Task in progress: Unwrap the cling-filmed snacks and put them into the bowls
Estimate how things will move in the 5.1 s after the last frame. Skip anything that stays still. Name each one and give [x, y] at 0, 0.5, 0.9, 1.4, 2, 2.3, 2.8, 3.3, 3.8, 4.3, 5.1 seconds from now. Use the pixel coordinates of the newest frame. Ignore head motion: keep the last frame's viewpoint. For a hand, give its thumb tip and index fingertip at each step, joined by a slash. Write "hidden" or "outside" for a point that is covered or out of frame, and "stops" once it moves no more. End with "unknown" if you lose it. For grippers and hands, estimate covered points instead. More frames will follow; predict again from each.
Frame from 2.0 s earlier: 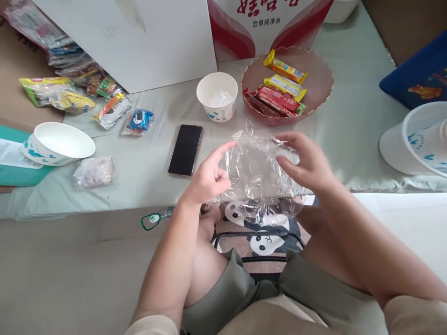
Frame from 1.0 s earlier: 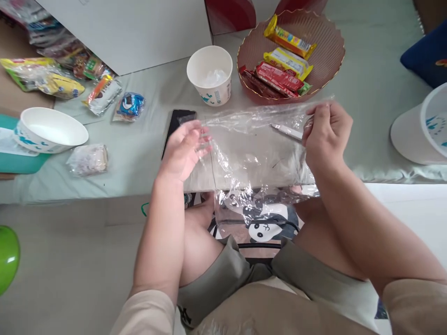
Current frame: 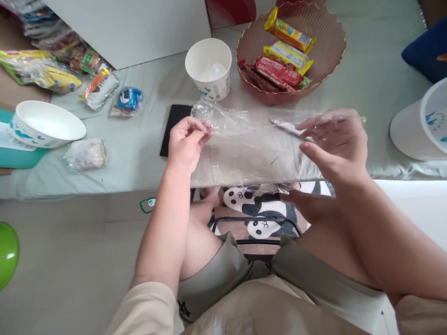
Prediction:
clear cling film sheet: [258, 144] [245, 148] [242, 144] [235, 147] [248, 156] [252, 158] [253, 163] [255, 165] [252, 161] [255, 156] [234, 147]
left hand: [209, 129]/[198, 132] [197, 122]/[184, 130] [198, 132]/[195, 126] [192, 119]/[189, 126] [206, 157]/[203, 155] [204, 161]/[207, 162] [213, 187]/[218, 172] [213, 178]/[215, 172] [242, 158]/[243, 135] [237, 157]/[230, 135] [223, 160]/[223, 165]
right hand: [298, 149]/[313, 130] [303, 157]/[296, 175] [301, 145]/[290, 166] [293, 138]/[283, 156] [294, 159]/[291, 157] [302, 158]/[295, 160] [298, 177]/[291, 176] [306, 177]/[308, 181] [260, 170]/[257, 143] [249, 188]/[243, 161] [249, 179]/[238, 175]

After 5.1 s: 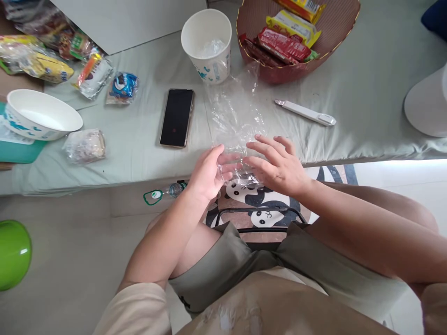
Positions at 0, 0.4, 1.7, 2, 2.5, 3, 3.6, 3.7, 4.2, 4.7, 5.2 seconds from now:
clear cling film sheet: [236, 130] [243, 142] [239, 141] [237, 135] [243, 137] [242, 141] [243, 145] [240, 144] [249, 153] [249, 144] [246, 140]
left hand: [225, 145]/[225, 150] [212, 152]/[204, 127] [221, 153]/[210, 169] [224, 152]/[207, 169] [242, 176]/[246, 161] [228, 155]/[230, 151] [221, 149]/[219, 138] [222, 148]/[224, 143] [231, 168]/[244, 160] [242, 157]/[236, 169] [240, 147]/[241, 141]
right hand: [252, 164]/[241, 159] [262, 161]/[260, 166] [266, 132]/[270, 104] [249, 169]/[239, 156] [249, 167]/[246, 162] [256, 154]/[254, 144] [262, 135]/[259, 120] [253, 157]/[242, 154] [256, 167]/[249, 167] [255, 150]/[261, 155] [249, 145]/[249, 139]

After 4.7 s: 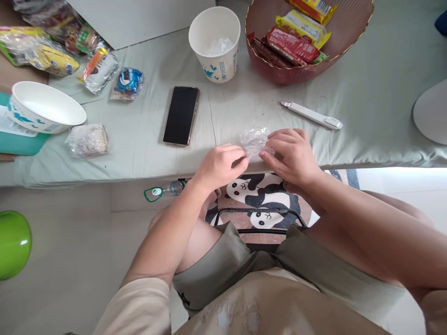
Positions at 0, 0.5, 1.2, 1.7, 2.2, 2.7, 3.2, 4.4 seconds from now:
clear cling film sheet: [254, 144] [250, 140] [242, 167] [237, 131] [212, 61] [215, 52] stops
clear cling film sheet: [127, 85] [127, 85] [127, 85] [127, 85] [127, 85] [128, 93] [199, 122] [257, 104]
blue and pink snack packets: [129, 83] [129, 83] [129, 83] [129, 83] [129, 83] [133, 91] [205, 121] [258, 105]
white utility knife: [312, 115] [312, 115] [312, 115] [312, 115] [312, 115] [312, 115] [312, 115] [276, 109]
left hand: [246, 157]/[239, 169] [244, 147]/[245, 141] [247, 171]/[249, 153] [220, 129]/[213, 134] [170, 111]/[164, 120] [128, 103]/[135, 137] [174, 116]/[181, 110] [254, 100]/[260, 104]
right hand: [259, 150]/[265, 156] [253, 145]/[254, 140] [248, 173]/[244, 174] [243, 116]/[258, 120] [192, 57]/[214, 50] [145, 109]/[127, 93] [211, 103]/[217, 112] [271, 120]/[275, 135]

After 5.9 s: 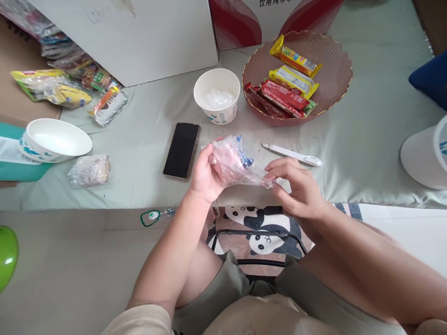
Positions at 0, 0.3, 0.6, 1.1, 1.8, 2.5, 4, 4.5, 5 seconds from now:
clear cling film sheet: [239, 165] [236, 166] [226, 166] [253, 189] [249, 190] [266, 225] [244, 187] [187, 198] [153, 204]
blue and pink snack packets: [231, 158] [233, 163] [213, 153] [251, 170] [267, 162] [260, 183] [258, 172] [262, 174] [298, 83]
left hand: [213, 140]/[222, 141] [229, 151]/[227, 140] [198, 137]/[210, 137] [244, 158]/[239, 146] [217, 151]/[215, 163] [256, 177]/[252, 169] unknown
right hand: [273, 185]/[265, 185] [256, 182]/[257, 182] [258, 192]/[258, 196] [253, 177]/[257, 157] [268, 165]/[270, 157] [256, 183]/[255, 180] [284, 151]/[249, 159] [264, 172]/[249, 163] [340, 77]/[370, 28]

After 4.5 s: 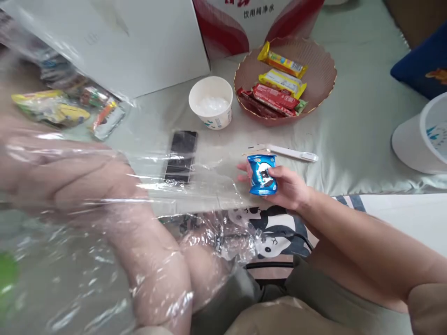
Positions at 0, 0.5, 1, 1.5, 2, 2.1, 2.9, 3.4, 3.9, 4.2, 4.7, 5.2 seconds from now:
clear cling film sheet: [190, 193] [163, 207] [231, 250] [249, 174] [241, 169] [245, 165] [241, 147] [267, 174] [237, 165] [234, 167] [239, 168] [231, 174]
blue and pink snack packets: [262, 173] [287, 85] stops
right hand: [263, 171]/[248, 163] [323, 76]/[344, 31] [248, 175]/[235, 152] [284, 112]/[287, 127] [305, 116]/[306, 131] [313, 112]/[309, 128] [299, 145]/[315, 118] [377, 153]/[369, 117] [280, 161]/[284, 135] [281, 153]/[281, 154] [284, 159]/[276, 143] [250, 203]/[238, 182]

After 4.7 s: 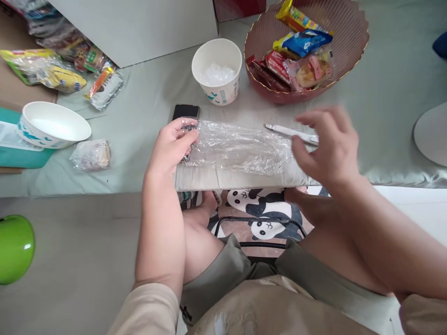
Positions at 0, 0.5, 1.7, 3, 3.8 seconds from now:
clear cling film sheet: [241, 148] [232, 154] [254, 127] [253, 163] [250, 131]
left hand: [199, 134]/[198, 126] [199, 127]/[197, 127] [231, 119]/[245, 143] [225, 143]/[225, 146] [240, 144]/[235, 136]
right hand: [291, 140]/[283, 121] [249, 185]/[238, 163] [258, 137]/[269, 143] [274, 137]/[258, 136] [268, 131]/[268, 133]

